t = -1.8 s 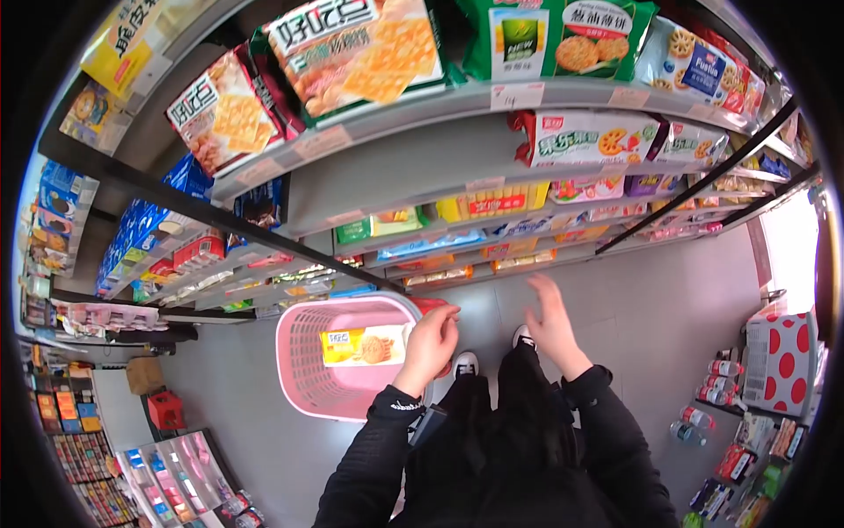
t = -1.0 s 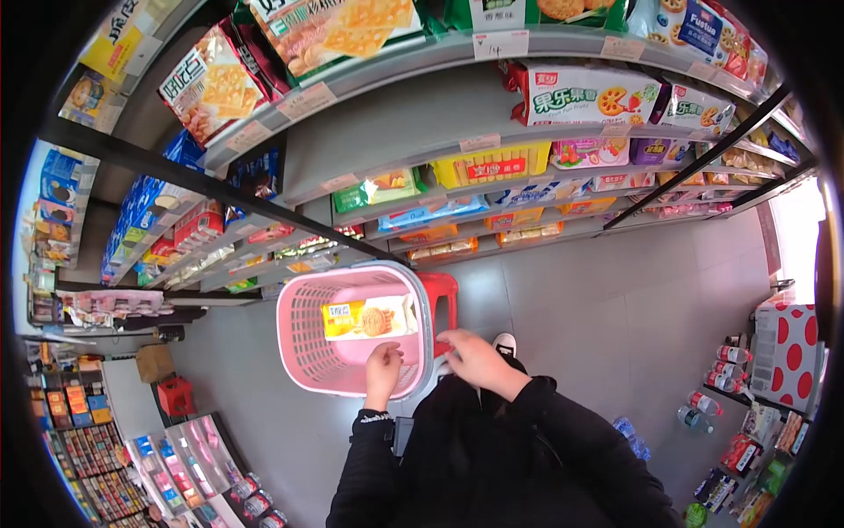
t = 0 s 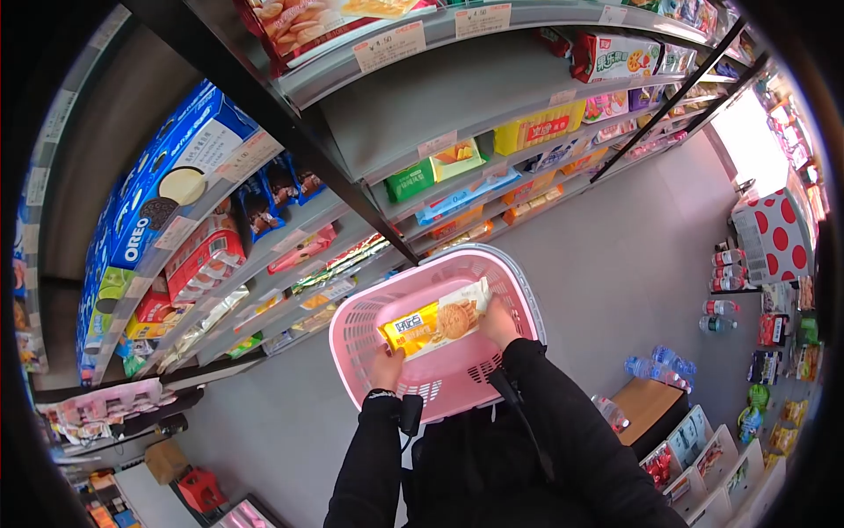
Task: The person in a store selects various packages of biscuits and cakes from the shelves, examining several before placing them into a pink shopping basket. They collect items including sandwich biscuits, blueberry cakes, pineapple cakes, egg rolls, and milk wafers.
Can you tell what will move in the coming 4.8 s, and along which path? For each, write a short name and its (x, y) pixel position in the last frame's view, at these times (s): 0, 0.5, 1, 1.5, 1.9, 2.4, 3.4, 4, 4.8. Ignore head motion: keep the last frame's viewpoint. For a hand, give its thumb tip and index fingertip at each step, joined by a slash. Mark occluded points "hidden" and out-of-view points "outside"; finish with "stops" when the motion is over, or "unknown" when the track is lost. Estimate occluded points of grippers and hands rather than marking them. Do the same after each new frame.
yellow and white digestive biscuit pack: (437, 321) (436, 322) (428, 332) (486, 107) (476, 73) (466, 69) (444, 62) stops
yellow and white digestive biscuit pack: hidden hidden hidden (448, 316) (448, 316) (448, 316) (439, 320) (432, 325) (470, 117)
left hand: (399, 349)/(384, 345) (400, 344)/(397, 347) (377, 368)/(377, 366) (420, 185)/(387, 147) (414, 86)/(397, 74) (401, 71)/(389, 68) (404, 346)/(390, 344) (399, 347)/(393, 345) (410, 189)/(373, 156)
right hand: (481, 318)/(490, 301) (481, 312)/(486, 306) (496, 312)/(494, 300) (587, 94)/(586, 81) (528, 40)/(524, 33) (511, 47)/(506, 35) (482, 314)/(489, 294) (477, 315)/(478, 307) (581, 117)/(572, 82)

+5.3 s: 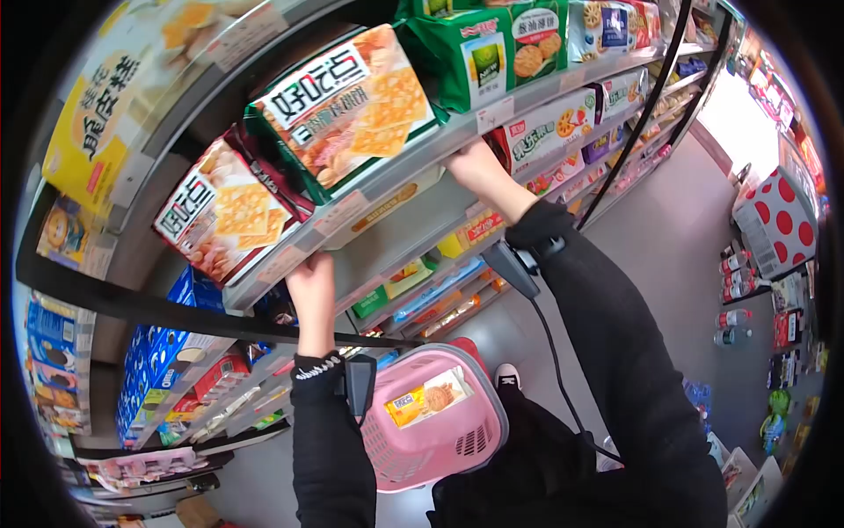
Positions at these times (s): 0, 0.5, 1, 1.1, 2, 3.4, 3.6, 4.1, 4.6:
yellow and white digestive biscuit pack: (427, 397) (427, 397) (419, 400) (423, 399) (427, 406) (391, 227) (394, 236) stops
left hand: (322, 252)/(309, 228) (318, 269)/(296, 245) (383, 423)/(382, 415) (388, 428)/(384, 420) (395, 420)/(397, 420) (361, 300)/(321, 261) (362, 306)/(325, 269) (390, 395)/(383, 371) (375, 313)/(354, 297)
right hand: (431, 151)/(426, 133) (436, 152)/(431, 133) (436, 395)/(428, 381) (438, 406)/(435, 388) (449, 398)/(457, 388) (449, 221)/(457, 177) (456, 227)/(463, 184) (459, 338)/(448, 312) (421, 278)/(420, 251)

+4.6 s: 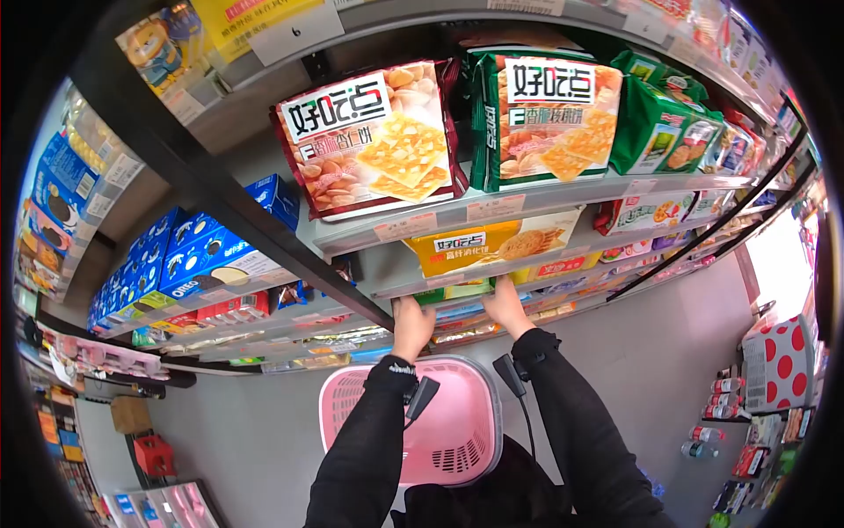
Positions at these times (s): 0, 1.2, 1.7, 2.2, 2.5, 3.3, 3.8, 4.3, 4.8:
green pineapple cake pack: (454, 292) (417, 416) (409, 425) (419, 429) stops
left hand: (428, 307)/(411, 283) (398, 436)/(393, 428) (388, 438)/(390, 438) (404, 385)/(408, 376) (423, 300)/(415, 282) (398, 269)/(396, 261) (403, 263)/(405, 256) (413, 278)/(407, 271) (409, 380)/(403, 373)
right hand: (483, 292)/(491, 266) (444, 425)/(448, 418) (425, 435)/(428, 432) (429, 400)/(432, 396) (461, 283)/(465, 265) (474, 257)/(474, 245) (469, 269)/(468, 259) (475, 273)/(477, 260) (493, 367)/(498, 354)

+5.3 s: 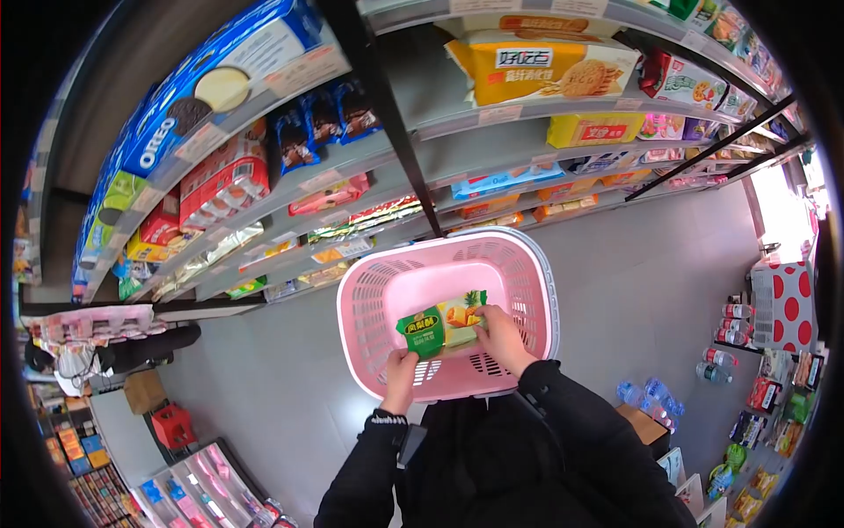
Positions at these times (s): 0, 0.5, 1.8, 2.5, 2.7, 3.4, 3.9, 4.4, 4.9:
green pineapple cake pack: (443, 325) (442, 336) (429, 334) (435, 335) (442, 336) hidden hidden (429, 340) (429, 340)
yellow egg roll pack with red label: (596, 129) (596, 129) (596, 129) (596, 129) (596, 129) (602, 134) (596, 137) (605, 202) (508, 317)
left hand: (412, 354)/(413, 349) (418, 354)/(423, 355) (413, 348)/(411, 337) (456, 369)/(454, 351) (481, 351)/(476, 335) (569, 142)/(549, 128) (569, 137)/(557, 127) (577, 222)/(569, 209) (456, 341)/(459, 336)
right hand: (479, 328)/(480, 313) (473, 347)/(472, 339) (457, 342)/(457, 330) (520, 369)/(518, 341) (534, 349)/(530, 319) (634, 143)/(640, 129) (624, 136)/(626, 121) (651, 217)/(654, 200) (577, 308)/(569, 275)

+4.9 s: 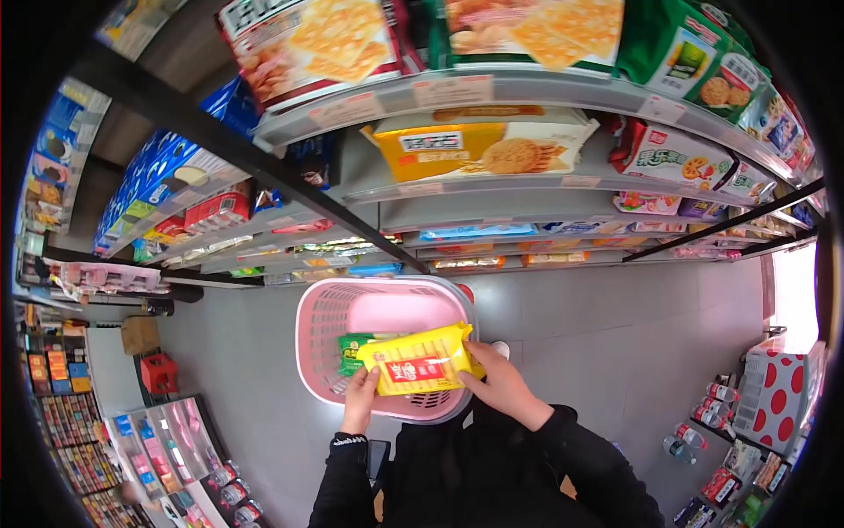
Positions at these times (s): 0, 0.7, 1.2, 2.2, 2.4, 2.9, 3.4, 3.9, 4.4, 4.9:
yellow egg roll pack with red label: (419, 362) (383, 314) (383, 315) (397, 316) stops
yellow egg roll pack with red label: hidden hidden hidden hidden hidden hidden hidden hidden (508, 291) (391, 345)
left hand: (373, 368)/(380, 365) (357, 319)/(353, 311) (357, 319)/(355, 312) (490, 201)/(482, 179) (521, 169)/(516, 153) (496, 152)/(496, 143) (485, 137)/(482, 127) (486, 147)/(484, 138) (442, 307)/(436, 287) (345, 364)/(346, 351)
right hand: (464, 375)/(470, 343) (408, 323)/(415, 308) (411, 327)/(420, 316) (577, 221)/(603, 205) (590, 178)/(615, 161) (590, 172)/(604, 148) (596, 141)/(601, 135) (605, 153)/(607, 141) (543, 333)/(552, 306) (428, 378)/(431, 352)

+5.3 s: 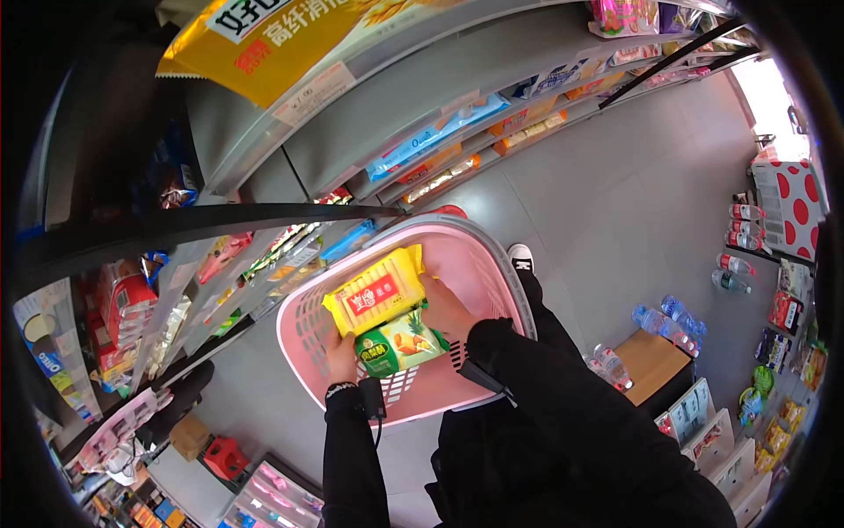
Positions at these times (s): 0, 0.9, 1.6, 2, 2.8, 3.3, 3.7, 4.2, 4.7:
yellow egg roll pack with red label: hidden hidden hidden hidden (450, 286) (362, 301) (370, 310) (376, 305) (376, 305)
left hand: (352, 332)/(348, 318) (471, 61)/(446, 48) (429, 24)/(422, 22) (439, 5)/(427, 10) (380, 362)/(374, 351) (333, 346)/(331, 336) (346, 361)/(334, 344) (428, 347)/(425, 326) (609, 62)/(596, 54)
right hand: (427, 311)/(423, 278) (547, 9)/outside outside outside (532, 337)/(530, 296) (410, 335)/(407, 309) (423, 344)/(420, 317) (582, 260)/(567, 234) (667, 40)/(665, 25)

